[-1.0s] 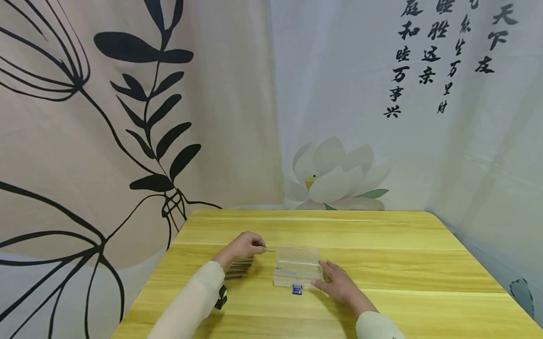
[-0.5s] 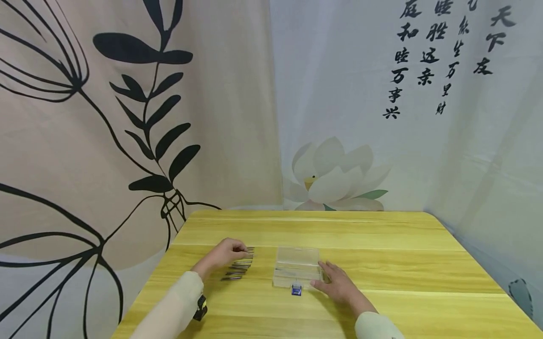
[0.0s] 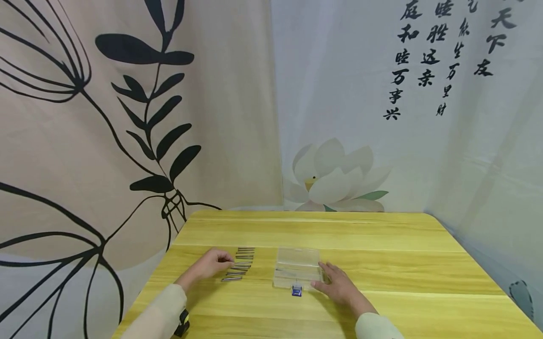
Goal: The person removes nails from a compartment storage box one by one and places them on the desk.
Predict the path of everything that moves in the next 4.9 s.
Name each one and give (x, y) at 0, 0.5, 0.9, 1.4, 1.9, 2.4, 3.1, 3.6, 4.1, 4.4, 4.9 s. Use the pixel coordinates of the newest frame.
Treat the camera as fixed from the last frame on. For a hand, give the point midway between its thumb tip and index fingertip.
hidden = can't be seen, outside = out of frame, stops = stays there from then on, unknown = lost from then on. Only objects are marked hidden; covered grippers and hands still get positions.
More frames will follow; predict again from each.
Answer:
thin metal nail: (239, 264) (234, 276) (233, 281) stops
left hand: (229, 264) (226, 275) (226, 279) (225, 279) (236, 266) (258, 256) (277, 261) (280, 267) stops

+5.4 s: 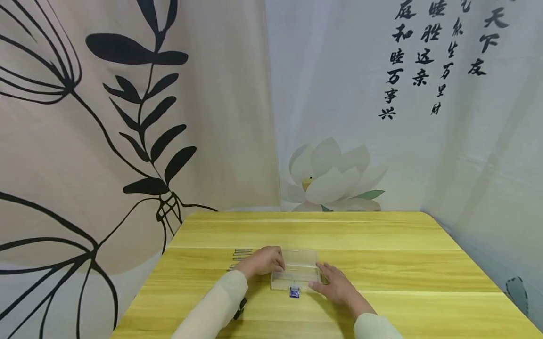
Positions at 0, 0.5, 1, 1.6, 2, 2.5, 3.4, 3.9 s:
thin metal nail: (287, 273) (287, 263) (278, 256) (261, 251) (249, 254) (236, 268) (230, 281) (228, 287)
left hand: (279, 271) (281, 264) (270, 257) (253, 251) (242, 255) (227, 268) (221, 282) (221, 284)

